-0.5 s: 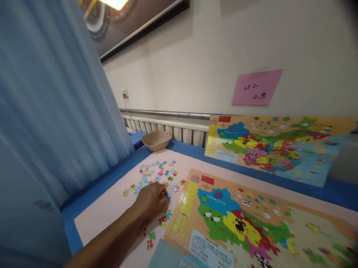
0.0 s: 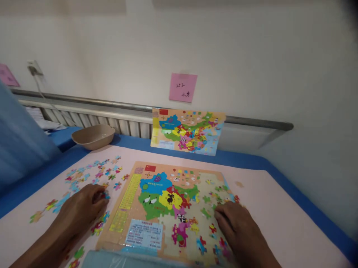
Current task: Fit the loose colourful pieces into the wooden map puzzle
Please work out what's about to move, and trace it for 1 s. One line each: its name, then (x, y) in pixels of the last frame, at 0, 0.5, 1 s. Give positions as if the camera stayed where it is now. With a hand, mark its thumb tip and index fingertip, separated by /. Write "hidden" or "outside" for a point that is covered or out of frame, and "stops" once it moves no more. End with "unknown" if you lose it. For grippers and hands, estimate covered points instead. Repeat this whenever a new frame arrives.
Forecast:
small blue and red puzzle piece: (106, 196) (135, 214) (193, 234)
left hand: (102, 199)/(103, 192) (132, 210)/(129, 213) (189, 230)/(189, 225)
right hand: (216, 210)/(214, 214) (213, 214)/(210, 220) (205, 241)/(202, 233)

